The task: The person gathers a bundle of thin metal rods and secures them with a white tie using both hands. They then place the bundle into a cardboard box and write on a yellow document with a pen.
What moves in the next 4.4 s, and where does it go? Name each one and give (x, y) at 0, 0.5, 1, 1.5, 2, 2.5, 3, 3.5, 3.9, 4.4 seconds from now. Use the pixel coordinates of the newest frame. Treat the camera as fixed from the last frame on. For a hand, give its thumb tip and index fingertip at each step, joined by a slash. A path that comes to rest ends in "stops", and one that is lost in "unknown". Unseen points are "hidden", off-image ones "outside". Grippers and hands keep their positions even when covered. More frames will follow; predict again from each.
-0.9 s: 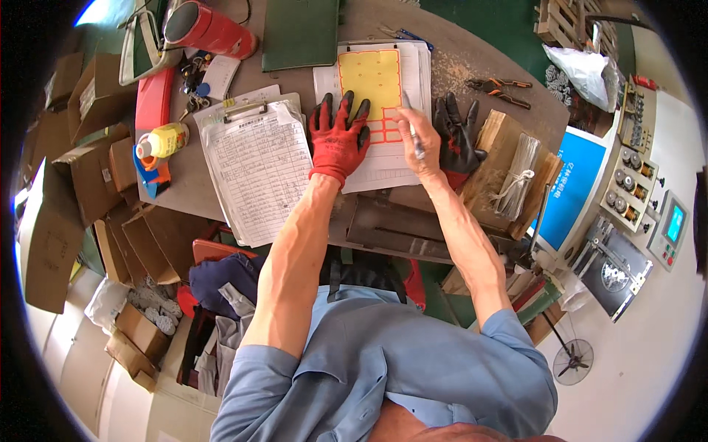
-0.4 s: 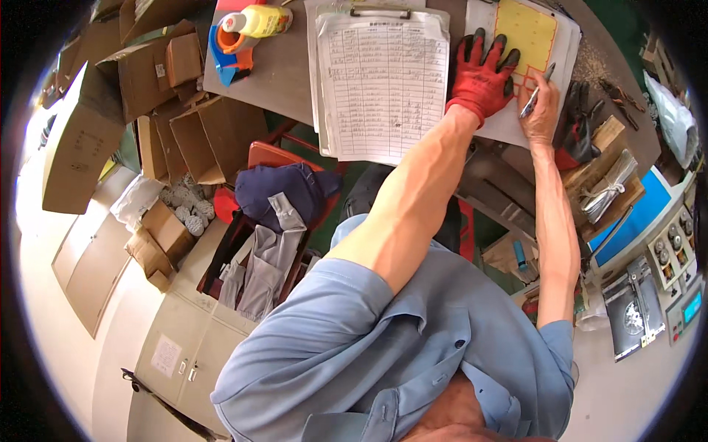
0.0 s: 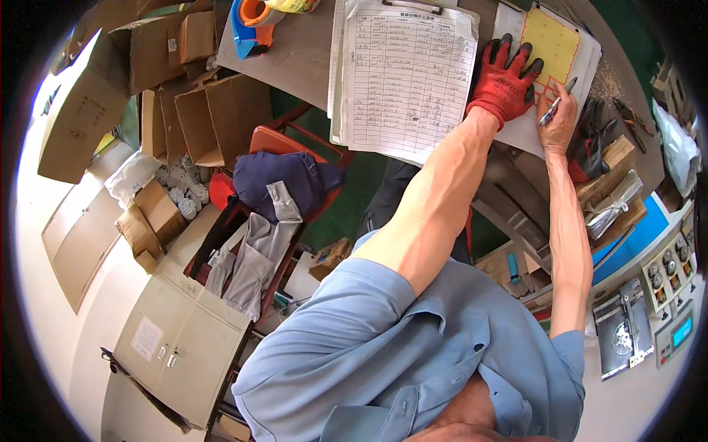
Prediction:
silver and black pen: (556, 103) (573, 130) (562, 116) stops
right hand: (542, 96)/(556, 82) (564, 113)/(565, 106) (550, 93)/(557, 95) stops

